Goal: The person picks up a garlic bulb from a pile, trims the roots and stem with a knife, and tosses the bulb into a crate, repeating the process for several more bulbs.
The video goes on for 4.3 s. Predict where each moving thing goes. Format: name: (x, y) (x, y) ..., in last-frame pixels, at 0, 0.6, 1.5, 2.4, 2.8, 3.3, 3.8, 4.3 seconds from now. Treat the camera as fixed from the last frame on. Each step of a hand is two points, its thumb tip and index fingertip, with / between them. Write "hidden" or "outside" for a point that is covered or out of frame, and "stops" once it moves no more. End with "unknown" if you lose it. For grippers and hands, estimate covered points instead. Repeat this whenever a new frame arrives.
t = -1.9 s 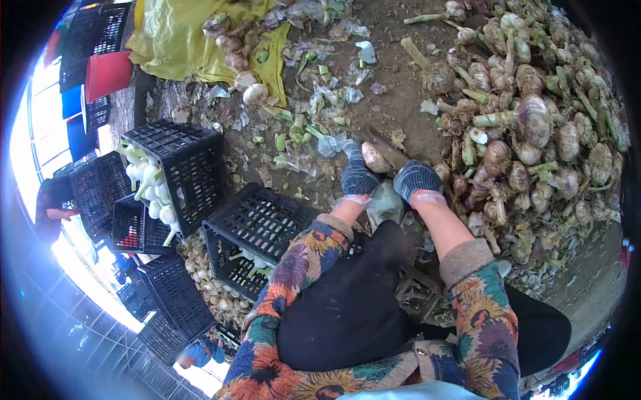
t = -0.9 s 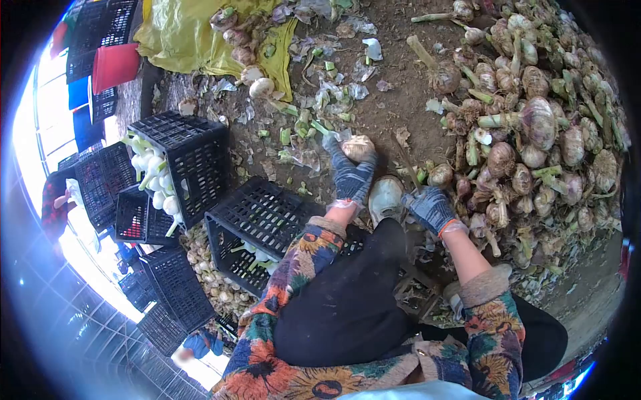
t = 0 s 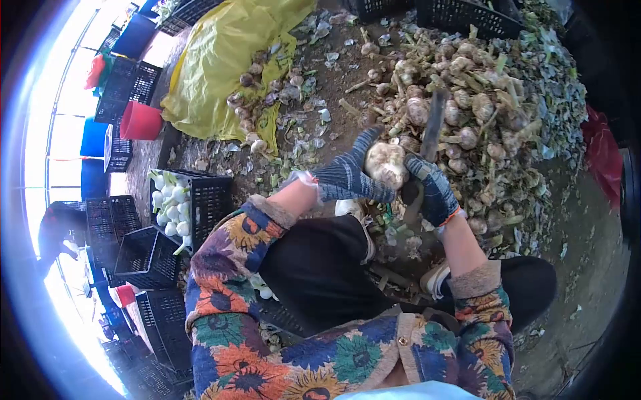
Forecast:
cleaver knife: (432, 135) (424, 237) (467, 217) (450, 229) (463, 214) (452, 219) (446, 215) (472, 204)
large garlic bulb: (386, 165) (429, 214) (435, 227) (404, 230) (407, 231) (337, 151) hidden hidden
left hand: (388, 193)/(385, 137) (423, 246)/(426, 193) (438, 265)/(430, 198) (417, 235)/(409, 206) (419, 251)/(416, 218) (328, 132)/(331, 132) (465, 145)/(469, 128) (469, 154)/(455, 127)
right hand: (412, 157)/(399, 159) (446, 264)/(459, 254) (454, 229)/(436, 226) (438, 272)/(443, 274) (450, 241)/(449, 248) (436, 249)/(435, 257) (436, 249)/(430, 239) (451, 236)/(450, 232)

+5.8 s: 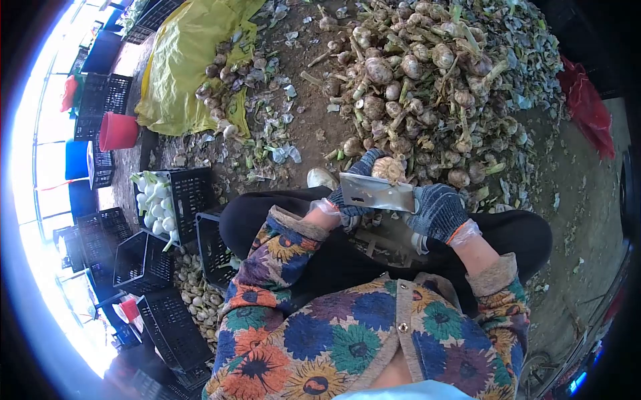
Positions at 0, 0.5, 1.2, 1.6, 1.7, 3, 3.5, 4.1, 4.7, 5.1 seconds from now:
cleaver knife: (381, 193) (403, 186) (392, 181) (409, 173) (416, 167) (400, 173) (390, 183) (399, 182) (397, 182) (388, 165)
garlic bulb: (389, 171) (384, 176) (348, 134) (312, 133) (242, 84) (238, 79) stops
garlic bulb: hidden hidden hidden hidden hidden (385, 150) (390, 161) (389, 166) (346, 129) (370, 147)
left hand: (378, 171)/(385, 152) (381, 213)/(394, 168) (355, 133)/(358, 129) (307, 107)/(314, 118) (245, 79)/(255, 83) (393, 177)/(374, 132) (380, 166)/(386, 147) (390, 185)/(392, 153) (347, 128)/(351, 124) (368, 147)/(380, 141)
right hand: (407, 217)/(418, 202) (421, 197)/(432, 191) (378, 217)/(371, 219) (396, 199)/(389, 199) (406, 188)/(406, 186) (413, 199)/(427, 190) (417, 205)/(426, 192) (424, 194)/(432, 189) (386, 220)/(382, 224) (379, 200)/(371, 201)

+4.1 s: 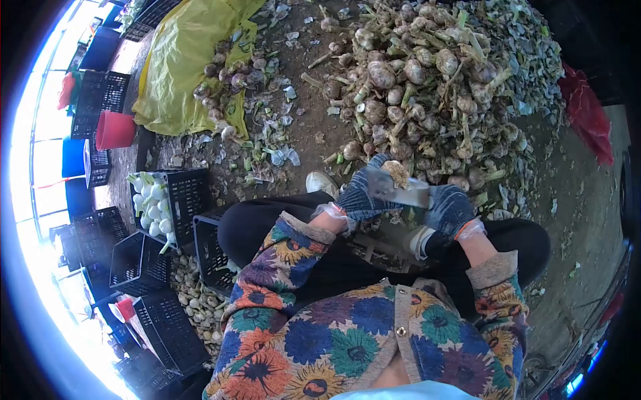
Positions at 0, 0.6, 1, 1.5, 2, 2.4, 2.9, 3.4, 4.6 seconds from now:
cleaver knife: (401, 190) (399, 190) (391, 173) (465, 147) (478, 125) (442, 162) (387, 191) (389, 190) (394, 183)
garlic bulb: (392, 174) (349, 136) (374, 156) (246, 76) hidden hidden hidden hidden hidden
garlic bulb: hidden hidden hidden hidden (427, 140) (381, 146) (393, 163) (395, 167) (379, 150)
left hand: (393, 194)/(395, 162) (351, 136)/(354, 130) (372, 156)/(384, 150) (240, 91)/(249, 88) (370, 135)/(372, 135) (395, 168)/(393, 146) (385, 161)/(392, 147) (394, 193)/(387, 150) (384, 147)/(389, 148)
right hand: (426, 202)/(434, 197) (387, 228)/(383, 233) (382, 209)/(373, 210) (440, 172)/(445, 180) (456, 149)/(457, 145) (417, 199)/(414, 191) (414, 216)/(428, 202) (418, 212)/(433, 202) (386, 205)/(380, 212)

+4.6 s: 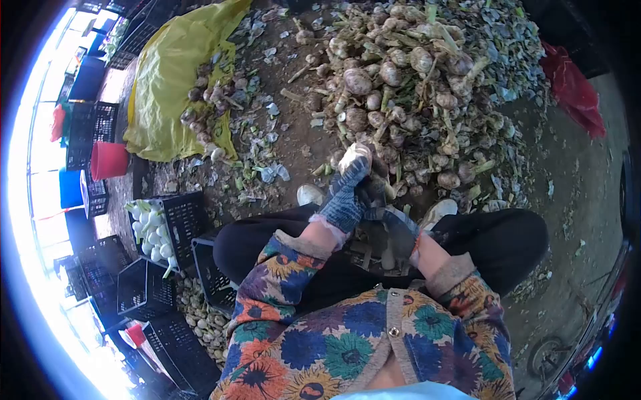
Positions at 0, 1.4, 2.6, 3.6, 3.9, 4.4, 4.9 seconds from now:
cleaver knife: (377, 190) (400, 169) (424, 157) (467, 127) (460, 130) (418, 145) (377, 194)
garlic bulb: hidden (368, 163) (348, 157) hidden hidden hidden hidden
garlic bulb: hidden hidden hidden hidden (437, 142) (382, 169) (384, 174)
left hand: (360, 157)/(366, 156) (381, 180)/(365, 149) (360, 158)/(357, 146) (261, 127)/(260, 117) (380, 150)/(369, 131) (398, 184)/(381, 154) (349, 186)/(348, 171)
right hand: (370, 212)/(365, 220) (406, 203)/(422, 190) (418, 198)/(416, 199) (445, 143)/(452, 152) (441, 139)/(439, 146) (417, 189)/(428, 180) (402, 225)/(416, 210)

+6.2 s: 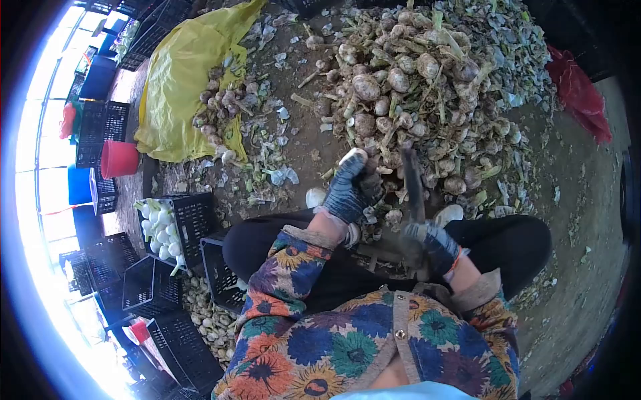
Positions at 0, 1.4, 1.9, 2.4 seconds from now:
cleaver knife: (414, 188) (437, 156) (442, 211) (442, 218)
garlic bulb: hidden (384, 161) (382, 145) (364, 65)
left hand: (358, 155)/(366, 156) (393, 171)/(384, 153) (399, 146)/(386, 141) (383, 72)/(359, 60)
right hand: (408, 230)/(405, 240) (421, 175)/(410, 175) (433, 203)/(425, 203) (429, 211)/(420, 212)

